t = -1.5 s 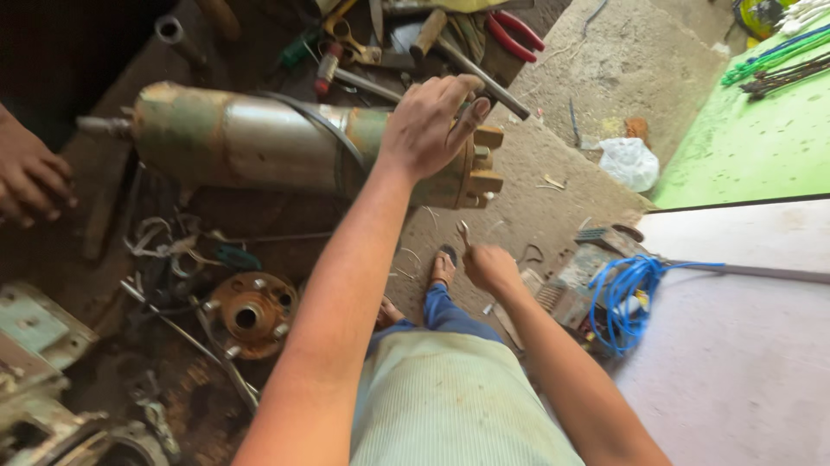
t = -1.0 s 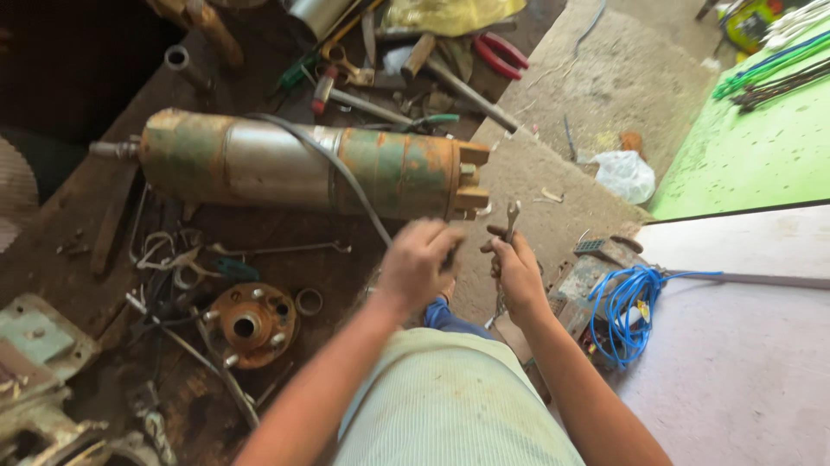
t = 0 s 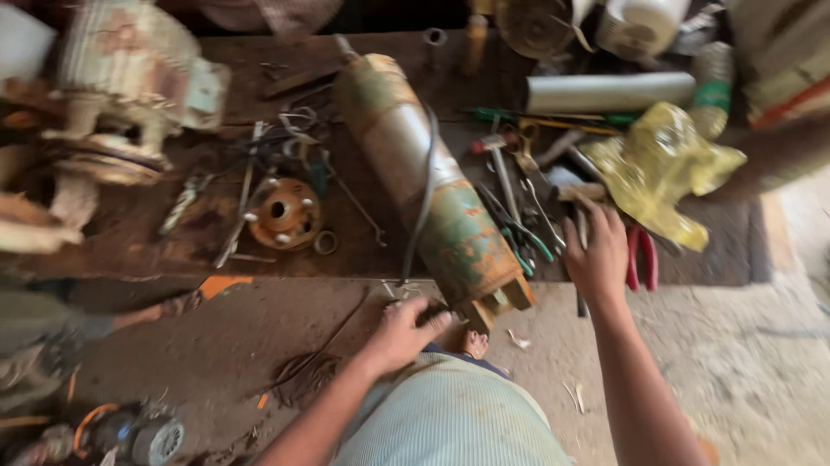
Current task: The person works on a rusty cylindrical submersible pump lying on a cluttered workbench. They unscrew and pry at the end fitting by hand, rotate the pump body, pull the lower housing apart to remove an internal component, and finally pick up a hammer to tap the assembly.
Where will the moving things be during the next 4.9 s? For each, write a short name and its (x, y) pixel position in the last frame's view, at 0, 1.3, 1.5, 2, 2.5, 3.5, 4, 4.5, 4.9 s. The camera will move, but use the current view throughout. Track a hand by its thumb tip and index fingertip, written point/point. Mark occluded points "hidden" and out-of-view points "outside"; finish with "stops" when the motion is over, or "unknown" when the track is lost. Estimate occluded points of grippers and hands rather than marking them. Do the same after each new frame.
rusty cylindrical submersible pump: (428, 188) (440, 201) (435, 196) (419, 193) (408, 175) (410, 187) stops
left hand: (444, 319)/(439, 314) (365, 60)/(377, 70) (362, 27)/(362, 49) (360, 22)/(349, 47) (376, 250)/(380, 259) (445, 324)/(450, 311) (446, 325)/(446, 310) (453, 326)/(458, 315) (451, 328)/(450, 313)
right hand: (569, 222)/(578, 199) (555, 326)/(561, 317) (552, 328)/(557, 319) (527, 332)/(538, 321) (532, 314)/(525, 303) (509, 288)/(499, 284) (493, 317)/(502, 301) (481, 319)/(489, 302) (478, 320)/(486, 302)

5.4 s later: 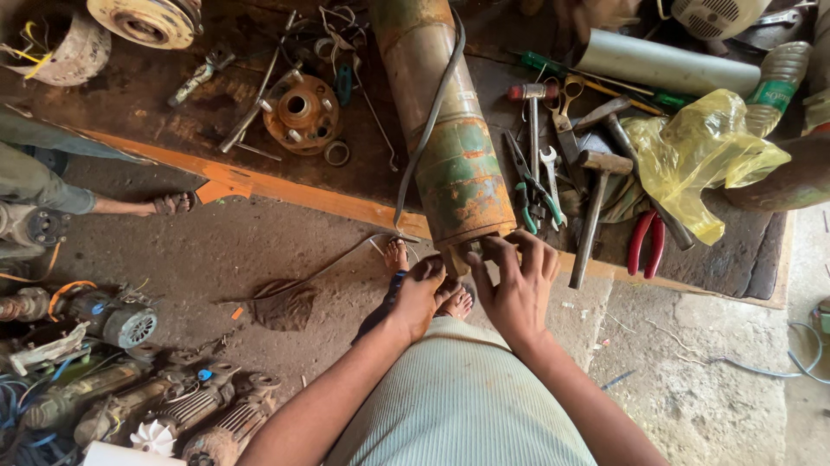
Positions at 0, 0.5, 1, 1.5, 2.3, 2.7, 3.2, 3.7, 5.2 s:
small hex nut: (472, 247) (471, 247) (479, 253) (482, 254) (481, 252) (512, 274) (542, 285) (616, 262) hidden
left hand: (443, 270)/(448, 260) (444, 267)/(449, 259) (449, 272)/(455, 267) (451, 274)/(454, 268) (443, 281)/(452, 271) (442, 268)/(449, 268) (436, 261)/(444, 260) (425, 265)/(425, 261) (645, 268)/(654, 255)
right hand: (476, 258)/(489, 243) (473, 260)/(487, 247) (472, 257)/(486, 246) (479, 263)/(492, 251) (473, 255)/(488, 247) (505, 278)/(513, 276) (539, 288)/(542, 291) (614, 266)/(625, 251) (734, 239)/(737, 238)

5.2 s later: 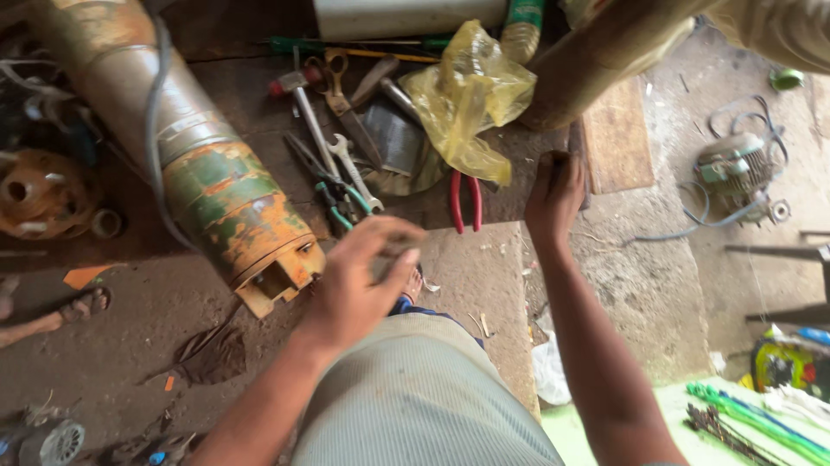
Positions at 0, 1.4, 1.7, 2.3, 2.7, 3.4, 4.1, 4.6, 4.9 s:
small hex nut: hidden (313, 245) (314, 245) (385, 240) (541, 186) (527, 166) stops
left hand: (411, 253)/(414, 238) (288, 281)/(287, 271) (290, 283)/(288, 274) (282, 287)/(286, 276) (284, 290)/(287, 280) (280, 278)/(293, 266) (270, 295)/(263, 280) (266, 290)/(266, 277) (259, 287)/(265, 280)
right hand: (541, 164)/(546, 160) (322, 244)/(328, 241) (325, 246)/(333, 243) (395, 232)/(398, 226) (531, 173)/(533, 169) (373, 267)/(373, 263) (388, 274)/(388, 271) (376, 284)/(378, 280) (379, 289)/(381, 283)

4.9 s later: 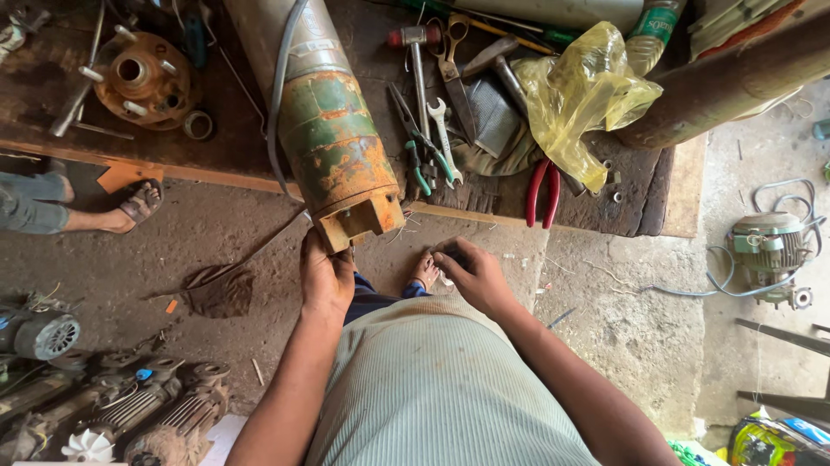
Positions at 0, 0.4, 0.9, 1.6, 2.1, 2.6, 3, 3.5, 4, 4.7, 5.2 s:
rusty cylindrical submersible pump: (309, 74) (309, 74) (309, 74) (309, 74) (309, 74) (309, 74) (309, 74) (314, 72) (329, 97) (301, 113) (294, 118)
left hand: (316, 228)/(323, 223) (320, 233)/(325, 223) (333, 233)/(346, 218) (356, 207)/(382, 206) (371, 213)/(399, 213) (383, 250)/(397, 241) (286, 191)/(292, 183) (313, 127)/(277, 72) outside outside outside
right hand: (438, 259)/(438, 254) (431, 261)/(433, 257) (413, 198)/(382, 205) (458, 232)/(433, 234) (467, 274)/(442, 271) (434, 258)/(417, 251) (410, 240)/(422, 222) (412, 240)/(409, 216) (423, 219)/(407, 218) (405, 245)/(399, 238) (408, 253)/(402, 248)

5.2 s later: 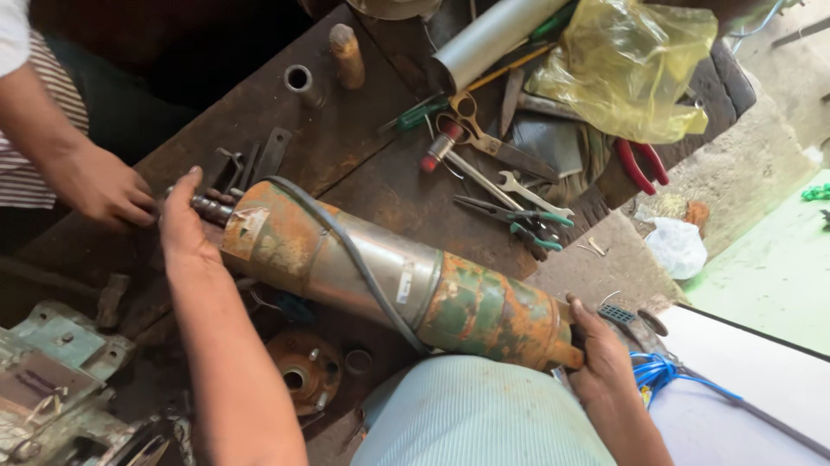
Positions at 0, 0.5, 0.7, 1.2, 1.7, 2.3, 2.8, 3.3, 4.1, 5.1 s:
rusty cylindrical submersible pump: (396, 282) (407, 249) (386, 261) (381, 283) (384, 296) (397, 304) (387, 300) stops
small hex nut: hidden hidden hidden (548, 333) (541, 336) (539, 331) (539, 328) (544, 324) (540, 323) (674, 121)
left hand: (193, 171)/(195, 180) (212, 125)/(210, 136) (180, 151)/(202, 159) (280, 233)/(251, 211) (511, 342)/(511, 319) (521, 347)/(513, 334) (482, 397)/(475, 386) (479, 390)/(476, 383) (479, 389)/(476, 380) (501, 390)/(492, 382)
right hand: (580, 300)/(563, 297) (593, 283)/(585, 280) (581, 312)/(577, 309) (560, 347)/(555, 343) (548, 345)/(554, 332) (548, 342)/(549, 325) (545, 336)/(549, 326) (546, 334)/(543, 315) (538, 336)/(536, 320) (667, 124)/(678, 112)

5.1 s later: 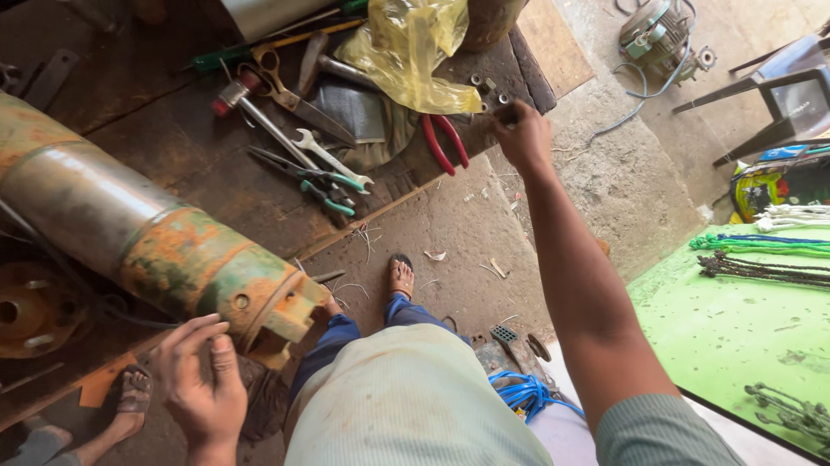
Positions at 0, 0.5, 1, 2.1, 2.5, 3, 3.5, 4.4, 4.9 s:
rusty cylindrical submersible pump: (117, 230) (117, 230) (117, 230) (144, 227) (143, 228) (146, 233) (161, 217) stops
left hand: (225, 335)/(220, 327) (230, 338)/(223, 332) (246, 355)/(231, 347) (267, 328)/(245, 327) (300, 311)/(246, 319) (300, 314)/(260, 314) (288, 317)/(263, 322) (272, 317)/(275, 286) (274, 315)/(283, 287)
right hand: (488, 120)/(500, 112) (509, 97)/(520, 79) (539, 101)/(541, 86) (320, 278)/(321, 268) (314, 254)/(291, 286) (316, 262)/(290, 289) (324, 250)/(294, 275) (307, 292)/(312, 262) (314, 284)/(319, 266)

